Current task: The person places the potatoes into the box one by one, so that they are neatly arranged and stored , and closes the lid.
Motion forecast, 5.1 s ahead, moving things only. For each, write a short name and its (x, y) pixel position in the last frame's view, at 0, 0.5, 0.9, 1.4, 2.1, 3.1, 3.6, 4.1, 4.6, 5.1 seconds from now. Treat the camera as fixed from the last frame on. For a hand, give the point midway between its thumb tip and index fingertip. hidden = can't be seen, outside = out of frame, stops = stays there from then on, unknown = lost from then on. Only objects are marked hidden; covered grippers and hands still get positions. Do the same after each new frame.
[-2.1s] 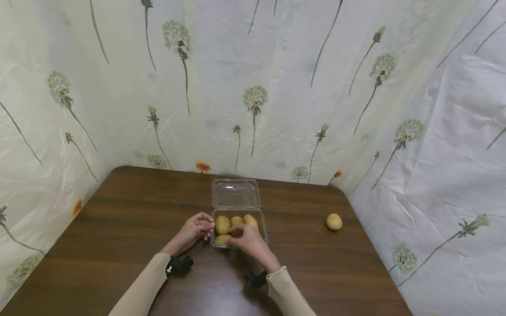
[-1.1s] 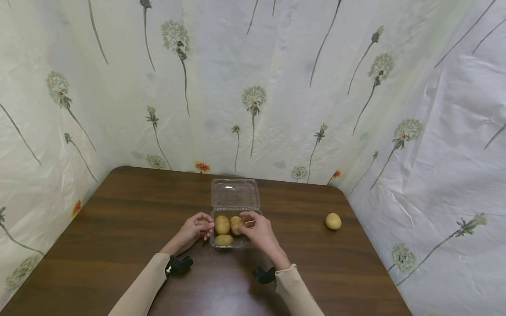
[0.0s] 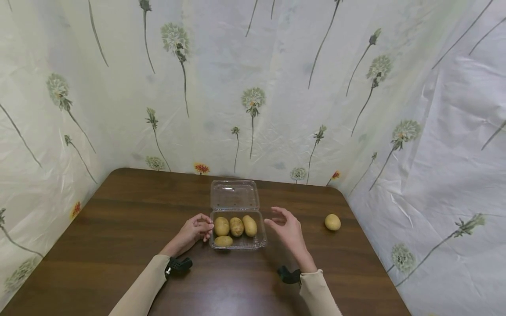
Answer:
right hand: (278, 211) (299, 214) (315, 214) (335, 214) (343, 213) (341, 218) (340, 218) (340, 218) (340, 217) (332, 213)

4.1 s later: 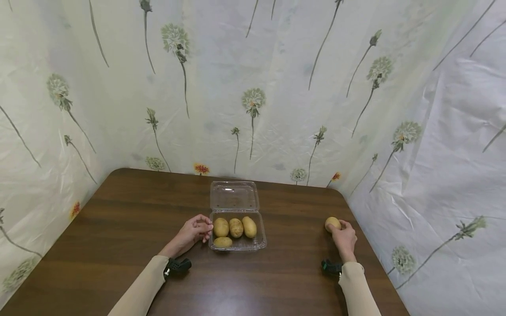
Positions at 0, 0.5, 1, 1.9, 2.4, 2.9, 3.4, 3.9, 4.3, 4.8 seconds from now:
yellow potato: (332, 225) (331, 223) (324, 218) (296, 212) (279, 213) (262, 221) (257, 226) (251, 229) (246, 235) (244, 237)
right hand: (340, 220) (340, 219) (332, 214) (304, 209) (287, 210) (271, 218) (265, 222) (259, 226) (254, 232) (253, 233)

